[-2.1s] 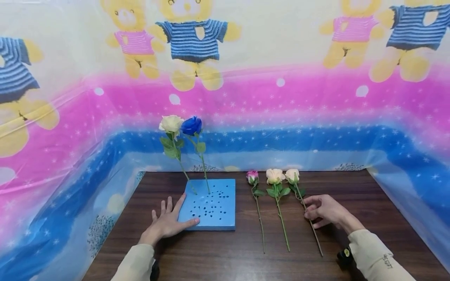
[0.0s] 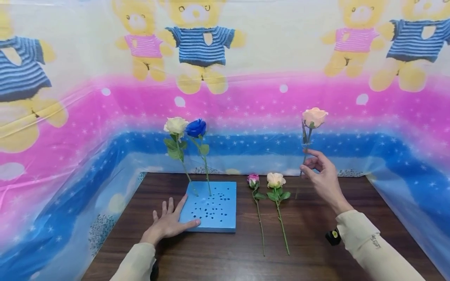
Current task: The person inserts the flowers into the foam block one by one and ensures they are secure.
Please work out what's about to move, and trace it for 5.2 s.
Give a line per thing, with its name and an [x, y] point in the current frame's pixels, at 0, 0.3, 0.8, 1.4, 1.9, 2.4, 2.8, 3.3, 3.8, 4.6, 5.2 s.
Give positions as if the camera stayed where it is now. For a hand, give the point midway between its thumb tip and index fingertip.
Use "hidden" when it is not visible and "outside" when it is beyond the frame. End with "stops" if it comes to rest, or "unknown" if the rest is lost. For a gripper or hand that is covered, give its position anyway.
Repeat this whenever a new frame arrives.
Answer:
pale pink rose with dark stem: [307, 146] [293, 142] [270, 140] [254, 141] [240, 144] [230, 148] [224, 149] [222, 154] [224, 154] [218, 152] [218, 152]
right hand: [293, 157] [282, 154] [259, 152] [245, 152] [233, 154] [222, 158] [217, 159] [215, 164] [216, 165] [223, 163] [238, 162]

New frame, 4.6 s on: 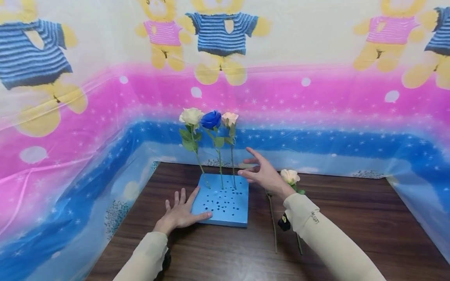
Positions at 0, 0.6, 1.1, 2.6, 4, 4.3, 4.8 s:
peach rose with green stem: [292, 194] [292, 194] [292, 194] [292, 194] [292, 194] [300, 203] [300, 203]
right hand: [237, 157] [253, 158] [282, 161] [292, 185] [285, 205] stops

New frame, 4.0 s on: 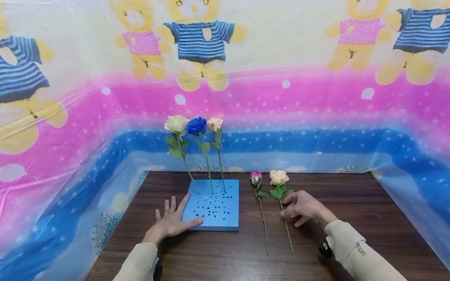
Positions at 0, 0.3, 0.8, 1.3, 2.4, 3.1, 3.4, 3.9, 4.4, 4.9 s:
peach rose with green stem: [281, 202] [281, 202] [281, 202] [284, 200] [286, 175] [277, 161] [266, 159] [241, 158] [219, 160] [204, 164]
right hand: [275, 205] [274, 206] [276, 206] [279, 205] [278, 177] [268, 167] [259, 166] [235, 166] [215, 168] [200, 171]

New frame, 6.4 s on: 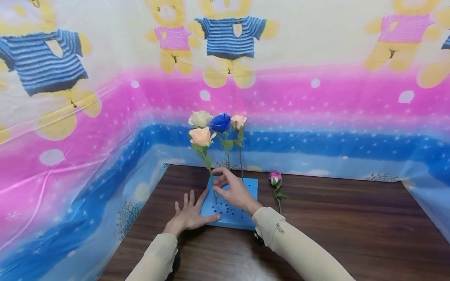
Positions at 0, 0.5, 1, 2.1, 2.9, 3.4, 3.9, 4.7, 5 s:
magenta rose: [280, 207] [280, 207] [280, 207] [280, 207] [285, 209] [285, 207] [288, 189] [272, 162] [260, 158]
right hand: [209, 177] [220, 178] [239, 175] [274, 201] [274, 208] [277, 203] [278, 188] [262, 166] [250, 164]

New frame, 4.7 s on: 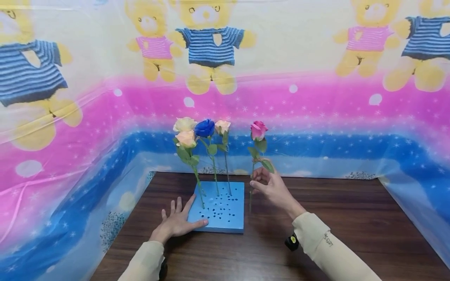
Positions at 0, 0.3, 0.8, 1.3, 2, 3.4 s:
magenta rose: [254, 164] [242, 161] [232, 164] [229, 167] [231, 169] [212, 171]
right hand: [247, 169] [235, 167] [226, 168] [223, 173] [222, 179] [229, 178]

